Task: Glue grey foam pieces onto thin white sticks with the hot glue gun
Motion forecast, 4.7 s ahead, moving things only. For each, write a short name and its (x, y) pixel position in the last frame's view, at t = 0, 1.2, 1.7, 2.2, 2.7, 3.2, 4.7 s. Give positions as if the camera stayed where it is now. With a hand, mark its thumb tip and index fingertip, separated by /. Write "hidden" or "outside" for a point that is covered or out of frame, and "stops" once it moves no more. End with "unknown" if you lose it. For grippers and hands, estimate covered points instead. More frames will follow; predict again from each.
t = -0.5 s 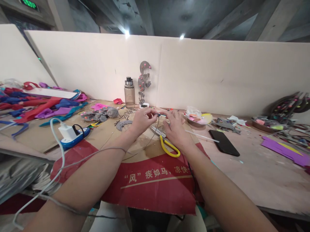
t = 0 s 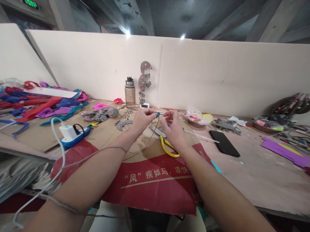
small blue bead on grey string: (158, 115) (161, 120) (163, 122) (161, 121) stops
left hand: (158, 114)/(157, 115) (158, 121)/(158, 123) (161, 123)/(162, 125) (159, 122)/(159, 123) (159, 119)/(157, 120) stops
right hand: (161, 120)/(165, 115) (164, 119)/(162, 120) stops

